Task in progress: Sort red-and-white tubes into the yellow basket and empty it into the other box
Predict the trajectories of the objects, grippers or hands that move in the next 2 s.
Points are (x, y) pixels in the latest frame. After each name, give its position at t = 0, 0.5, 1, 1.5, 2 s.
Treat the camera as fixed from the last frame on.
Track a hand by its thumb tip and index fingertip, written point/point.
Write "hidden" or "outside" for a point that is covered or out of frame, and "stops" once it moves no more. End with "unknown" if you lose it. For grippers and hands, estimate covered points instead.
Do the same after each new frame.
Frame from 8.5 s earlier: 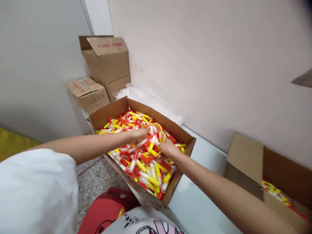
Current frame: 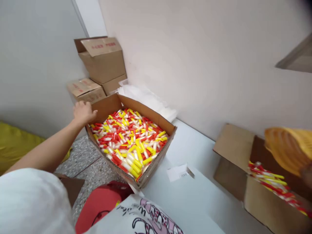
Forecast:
yellow perforated plastic basket: hidden (147, 123) (138, 118) (138, 126) (138, 125)
left hand: (100, 112)/(92, 109) (101, 111)/(93, 111) (108, 117)/(97, 116) (127, 171)/(129, 141) (137, 155)/(135, 140)

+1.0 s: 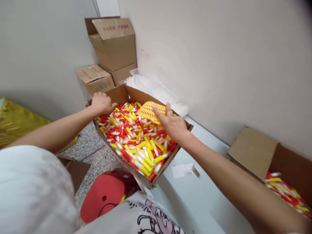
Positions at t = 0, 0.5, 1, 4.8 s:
yellow perforated plastic basket: (151, 112) (150, 121) (149, 120) (137, 124)
left hand: (118, 108)/(106, 107) (136, 167)/(138, 136) (147, 152)/(144, 135) (153, 97)/(151, 98)
right hand: (166, 123)/(154, 109) (160, 133)/(154, 116) (159, 131)/(153, 116) (150, 128)/(148, 126)

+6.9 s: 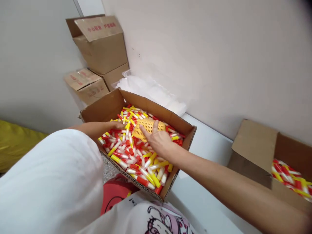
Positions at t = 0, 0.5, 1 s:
right hand: (156, 140)/(142, 127) (159, 143)/(147, 123) (156, 136)/(155, 124)

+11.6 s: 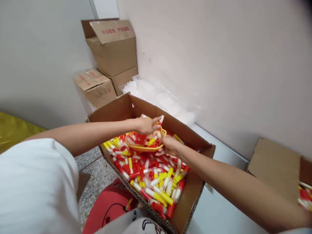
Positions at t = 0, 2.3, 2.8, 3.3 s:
yellow perforated plastic basket: (145, 141) (157, 133) (154, 140) (154, 146)
bunch of red, yellow and white tubes: (145, 137) hidden (152, 155) (151, 148)
right hand: (154, 141)/(151, 139) (166, 146)/(157, 129) (166, 154)/(158, 138) (162, 152)/(159, 145)

